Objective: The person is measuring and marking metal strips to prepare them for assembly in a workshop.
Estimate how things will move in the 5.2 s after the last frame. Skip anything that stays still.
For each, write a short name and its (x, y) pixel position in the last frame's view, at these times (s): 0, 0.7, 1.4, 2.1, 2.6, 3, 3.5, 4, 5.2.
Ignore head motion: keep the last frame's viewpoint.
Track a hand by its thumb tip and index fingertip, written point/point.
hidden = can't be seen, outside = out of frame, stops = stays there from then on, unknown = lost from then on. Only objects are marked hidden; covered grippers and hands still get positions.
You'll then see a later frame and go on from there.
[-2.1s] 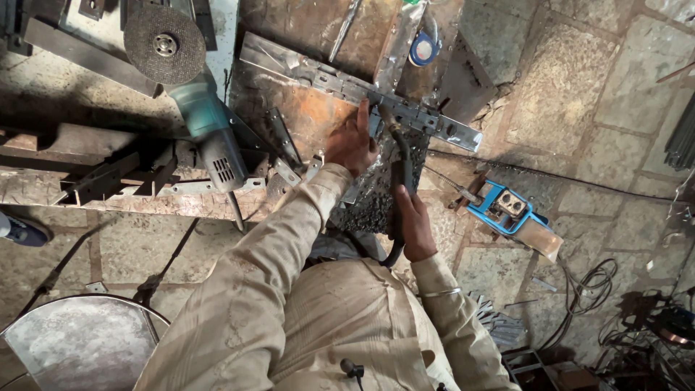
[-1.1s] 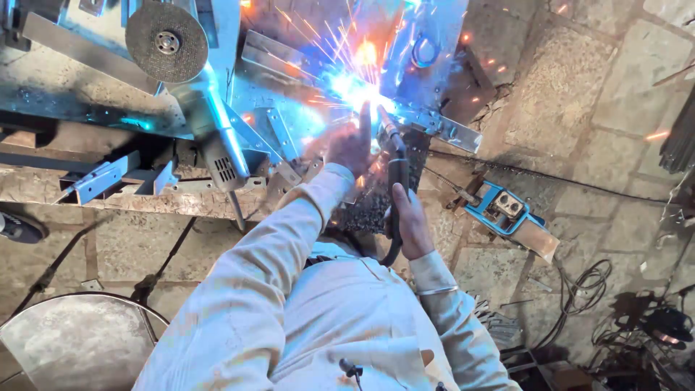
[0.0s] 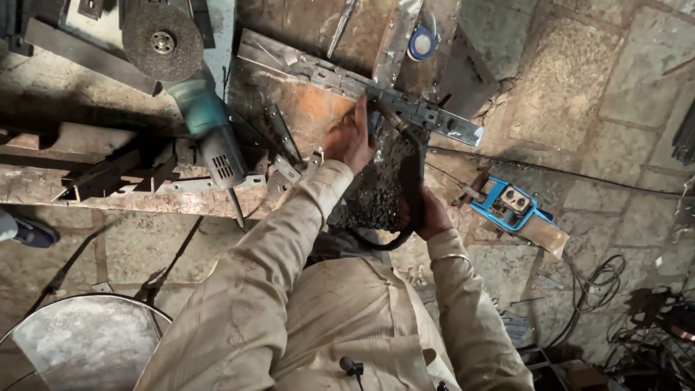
black welding torch: (413, 172) (462, 203) (435, 189) (450, 210) stops
T-shaped metal strip bracket: (378, 99) (381, 97) (390, 99) (379, 104) (382, 109) (383, 108) (387, 112) (424, 123) (379, 109)
blue tape measure: (421, 42) (421, 42) (421, 42) (421, 42) (421, 42) (421, 42) (421, 42) (421, 42) (479, 82)
left hand: (373, 140)/(357, 93) (375, 137)/(353, 92) (369, 153)/(355, 130) (366, 160)/(348, 142) (365, 161)/(346, 142) (365, 161)/(347, 138) (370, 166)/(354, 149) (392, 166)/(394, 159) (390, 187)/(386, 175)
right hand: (423, 181)/(403, 202) (458, 211)/(437, 203) (439, 180)/(427, 182) (428, 131)/(431, 122) (425, 137)/(429, 128) (424, 134)/(427, 128) (427, 143)/(433, 123) (495, 177)/(484, 161) (485, 82)/(477, 72)

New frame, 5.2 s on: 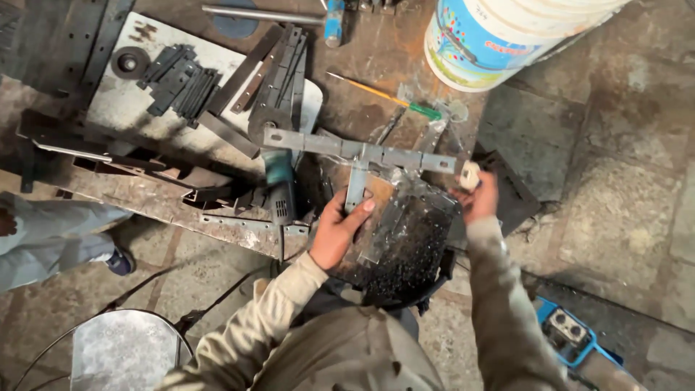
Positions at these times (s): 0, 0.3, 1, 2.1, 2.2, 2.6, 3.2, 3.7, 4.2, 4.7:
T-shaped metal strip bracket: (362, 153) (408, 168) (376, 152) (437, 196) (437, 195) (436, 195) (439, 193) stops
blue tape measure: (469, 176) (439, 253) (497, 313) (533, 278) (533, 276) (528, 272) (528, 282) (529, 283) (524, 285) (531, 283)
left hand: (369, 206)/(370, 202) (413, 228)/(409, 214) (384, 226)/(379, 205) (412, 253)/(431, 247) (414, 252)/(432, 248) (414, 253)/(431, 251) (410, 259)/(429, 261) (411, 261)/(431, 263) stops
right hand: (469, 172)/(464, 167) (440, 252)/(436, 246) (486, 305)/(486, 301) (514, 251)/(527, 257) (512, 251)/(525, 256) (506, 245)/(520, 251) (513, 248)/(532, 261) (515, 256)/(535, 265) (512, 254)/(530, 266) (520, 251)/(536, 264)

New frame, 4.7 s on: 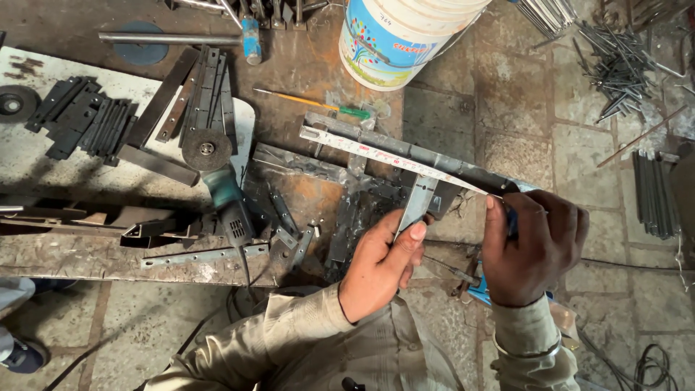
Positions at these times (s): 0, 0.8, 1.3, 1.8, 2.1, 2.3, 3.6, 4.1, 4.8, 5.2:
T-shaped metal strip bracket: (425, 165) (374, 125) (408, 161) (421, 167) (422, 167) (424, 166) (405, 173) (415, 176) stops
blue tape measure: (510, 218) (606, 247) (547, 233) (520, 216) (514, 213) (532, 215) (541, 227) (516, 230) (505, 223) (503, 223)
left hand: (419, 228)/(429, 227) (377, 180)/(367, 178) (410, 217)/(419, 200) (420, 222)/(430, 206) (421, 223)/(431, 207) (421, 223)/(425, 205) (401, 228)/(398, 212) (409, 231)/(414, 209) (410, 237)/(425, 218) (410, 237)/(426, 215)
right hand: (493, 199)/(508, 205) (584, 229)/(585, 231) (520, 216)/(532, 220) (492, 201)/(506, 205) (486, 198)/(503, 201) (499, 198)/(511, 203) (514, 207)/(521, 214) (488, 214)/(498, 217) (480, 206)/(498, 210) (479, 202)/(497, 209)

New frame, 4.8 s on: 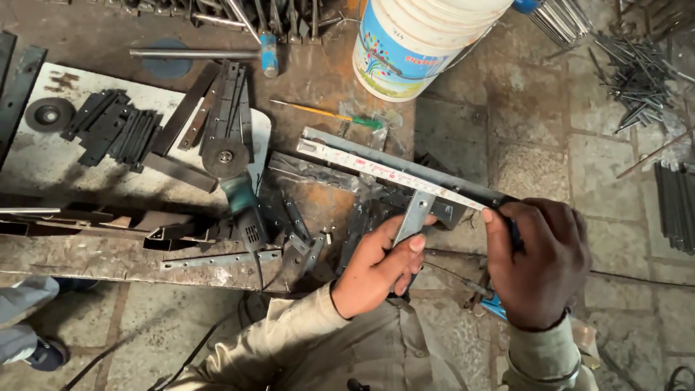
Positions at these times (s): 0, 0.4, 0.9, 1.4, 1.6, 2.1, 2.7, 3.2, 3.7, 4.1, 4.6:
T-shaped metal strip bracket: (424, 180) (425, 179) (424, 179) (423, 179) (424, 178) (424, 178) (413, 174) (404, 174) (408, 184) (388, 210) (396, 200)
blue tape measure: (514, 230) (512, 231) (510, 230) (509, 229) (509, 229) (508, 228) (513, 228) (536, 249) (534, 255) (526, 267) (521, 269)
left hand: (417, 241)/(433, 223) (418, 241)/(434, 220) (417, 240)/(434, 220) (418, 240)/(433, 218) (418, 239)/(434, 218) (418, 238)/(433, 219) (411, 231)/(424, 213) (402, 227)/(415, 212) (395, 235)/(409, 223) (342, 237)/(346, 239) (351, 231)/(360, 233)
right hand: (489, 212)/(506, 217) (488, 208)/(506, 216) (486, 209)/(505, 215) (486, 209)/(504, 213) (486, 208)/(504, 213) (483, 205)/(502, 212) (488, 208)/(505, 215) (514, 225)/(523, 234) (515, 238)/(522, 243) (510, 246)/(513, 253) (506, 246)/(512, 251)

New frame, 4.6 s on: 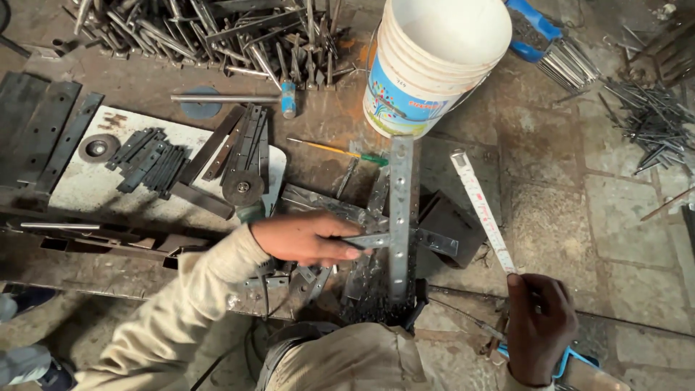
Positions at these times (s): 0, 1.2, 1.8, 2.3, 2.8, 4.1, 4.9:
T-shaped metal strip bracket: (399, 228) (443, 223) (445, 220) (445, 218) (439, 213) (388, 196) (433, 233)
blue tape measure: (533, 300) (516, 284) (505, 284) (506, 283) (504, 279) (502, 314) (473, 254)
left hand: (355, 257)/(366, 259) (420, 267)/(433, 260) (422, 265)/(439, 258) (422, 266)/(438, 258) (418, 260)/(433, 252) (375, 228)/(396, 231) (421, 268)/(425, 260)
right hand: (516, 276)/(523, 281) (495, 262)/(505, 266) (487, 259)/(503, 264) (487, 257)/(504, 264) (491, 258)/(504, 264) (485, 290)/(490, 294) (452, 236)/(467, 236)

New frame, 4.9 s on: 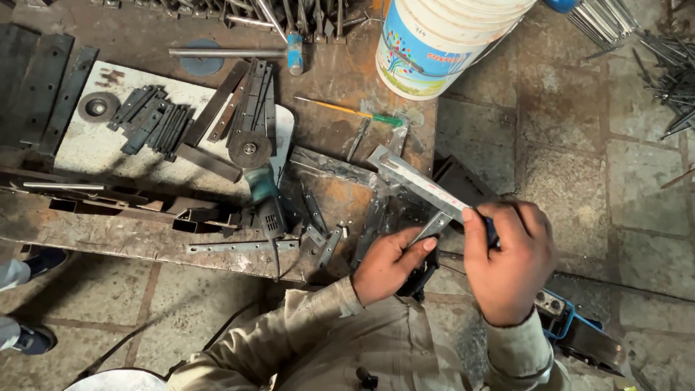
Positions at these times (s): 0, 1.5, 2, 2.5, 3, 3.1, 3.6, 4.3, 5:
T-shaped metal strip bracket: (445, 206) (452, 196) (455, 192) (456, 193) (453, 193) (450, 192) (413, 192) (354, 177) (359, 177)
blue tape measure: (490, 230) (501, 235) (500, 233) (500, 233) (496, 232) (492, 230) (523, 246) (457, 276) (411, 269)
left hand: (432, 242)/(435, 234) (434, 240)/(447, 241) (437, 239)/(452, 239) (439, 238)/(452, 239) (436, 238)/(450, 240) (434, 238)/(446, 240) (403, 231)/(412, 238) (355, 215)/(365, 216) (361, 220)/(361, 222)
right hand: (467, 211)/(485, 211) (479, 214)/(495, 219) (478, 213)/(496, 219) (479, 213)/(496, 220) (474, 214)/(492, 219) (472, 213)/(489, 219) (494, 225)/(504, 231) (440, 268)/(440, 274) (400, 264)/(411, 264)

